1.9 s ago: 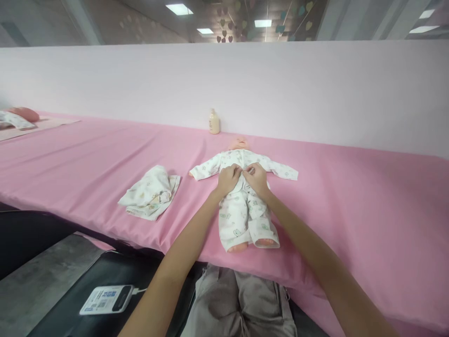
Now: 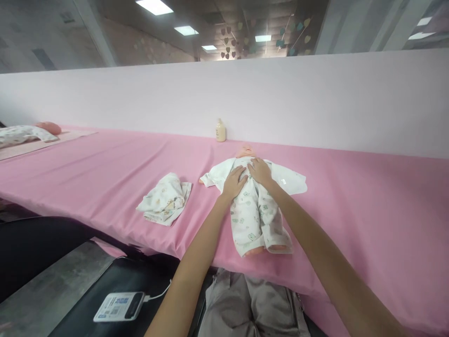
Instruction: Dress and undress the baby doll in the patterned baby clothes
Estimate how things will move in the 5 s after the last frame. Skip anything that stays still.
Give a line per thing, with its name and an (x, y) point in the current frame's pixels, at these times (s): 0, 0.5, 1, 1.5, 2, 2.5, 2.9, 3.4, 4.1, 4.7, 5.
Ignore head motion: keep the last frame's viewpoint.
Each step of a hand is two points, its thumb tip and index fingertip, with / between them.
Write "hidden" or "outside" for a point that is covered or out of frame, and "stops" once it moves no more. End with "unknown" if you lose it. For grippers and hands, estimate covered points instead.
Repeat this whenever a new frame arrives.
green-patterned baby pants: (257, 208) (257, 214) (259, 225) (261, 230) (266, 238) (262, 268) (266, 300) outside outside (267, 274) (268, 276)
left hand: (247, 176)/(247, 168) (247, 179)/(250, 172) (261, 217)/(254, 199) (267, 262)/(260, 210) (253, 246)/(260, 228) (245, 259)/(249, 241) (252, 294)/(257, 293) unknown
right hand: (250, 164)/(250, 162) (259, 194)/(257, 182) (267, 202)/(265, 198) (271, 253)/(268, 205) (285, 244)/(278, 220) (282, 297)/(270, 289) outside (297, 327)/outside outside (320, 255)/(329, 260) (340, 285)/(341, 289)

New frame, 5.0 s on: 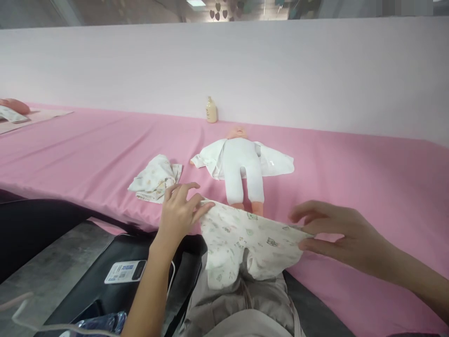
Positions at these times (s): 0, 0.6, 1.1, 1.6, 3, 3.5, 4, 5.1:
green-patterned baby pants: (247, 238) (255, 232) (250, 238) (258, 245) hidden hidden (176, 151) (176, 151)
left hand: (211, 203)/(201, 204) (199, 213)/(189, 208) (260, 281)/(263, 264) (252, 237)/(254, 224) (158, 259)/(205, 238) unknown
right hand: (299, 238)/(301, 242) (315, 206)/(325, 203) (262, 264)/(263, 241) (276, 235)/(277, 217) unknown

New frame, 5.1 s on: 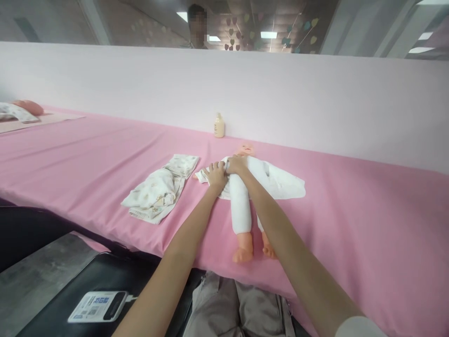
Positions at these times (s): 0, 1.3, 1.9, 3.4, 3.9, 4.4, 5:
baby doll with white body: (244, 183) (256, 175) (234, 156) (220, 159) stops
green-patterned baby shirt: (273, 181) (281, 184) (261, 183) (252, 186) (265, 239) outside outside
left hand: (223, 173)/(224, 165) (253, 180)/(240, 163) (222, 159)/(214, 143) (230, 185)/(234, 178) (280, 224)/(283, 215) outside outside
right hand: (228, 170)/(228, 162) (270, 170)/(269, 166) (280, 180)/(284, 174) (261, 176)/(260, 175) unknown

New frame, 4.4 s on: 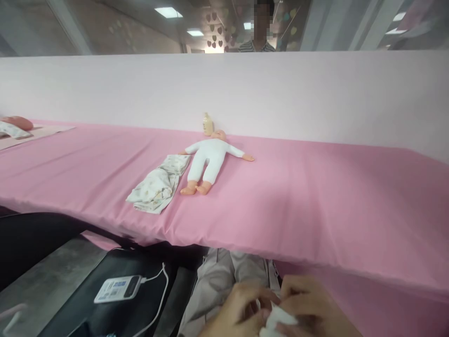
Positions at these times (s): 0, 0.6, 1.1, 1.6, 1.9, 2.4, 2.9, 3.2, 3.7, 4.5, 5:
green-patterned baby shirt: (276, 322) outside (230, 318) (246, 263) outside outside outside (260, 302) (246, 286) (238, 284) (236, 254)
left hand: (272, 318)/(275, 302) (204, 315)/(204, 319) (181, 282)/(190, 277) (190, 241)/(204, 218) (144, 319)/(177, 287) (249, 275)/(253, 273) (257, 292)/(253, 279) (256, 242)/(246, 239) (247, 241)/(239, 239) (224, 240)/(228, 232) (199, 232)/(201, 219)
right hand: (275, 321)/(286, 327) outside (334, 279)/(314, 275) (319, 250)/(293, 247) outside outside (299, 300)/(315, 316) (279, 240)/(284, 244) (249, 244)/(249, 248) (247, 287)/(262, 267) (271, 256)/(266, 257)

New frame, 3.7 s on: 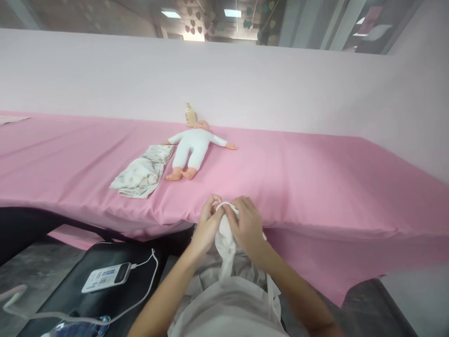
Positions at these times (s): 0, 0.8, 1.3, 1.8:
green-patterned baby shirt: (226, 236) (219, 232) (218, 215) (225, 213)
left hand: (226, 205)/(220, 206) (206, 202)/(210, 199) (185, 199)/(187, 190) (194, 204)/(195, 206)
right hand: (228, 206)/(228, 210) (226, 233)/(237, 218) (245, 214)/(243, 217) (262, 200)/(267, 209)

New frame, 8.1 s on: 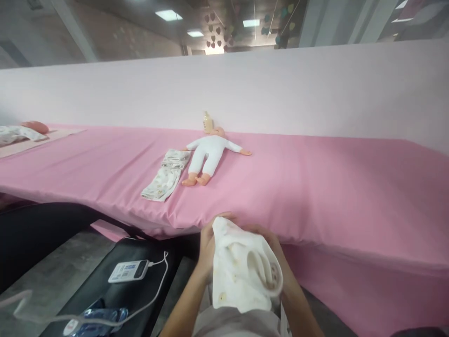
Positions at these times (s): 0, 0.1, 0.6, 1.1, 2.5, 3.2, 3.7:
yellow-patterned baby shirt: (243, 267) (244, 258) (231, 225) (241, 229) (233, 242) (246, 234) (247, 245)
left hand: (227, 226)/(229, 216) (222, 224)/(224, 214) (232, 224)/(233, 211) (246, 246)/(246, 219) (203, 208)/(209, 204) (204, 210)/(209, 198) (208, 221)/(209, 208)
right hand: (250, 237)/(246, 227) (251, 230)/(249, 223) (233, 236)/(238, 210) (237, 224)/(239, 205) (266, 218)/(259, 221) (289, 216)/(286, 218) (317, 216)/(310, 212)

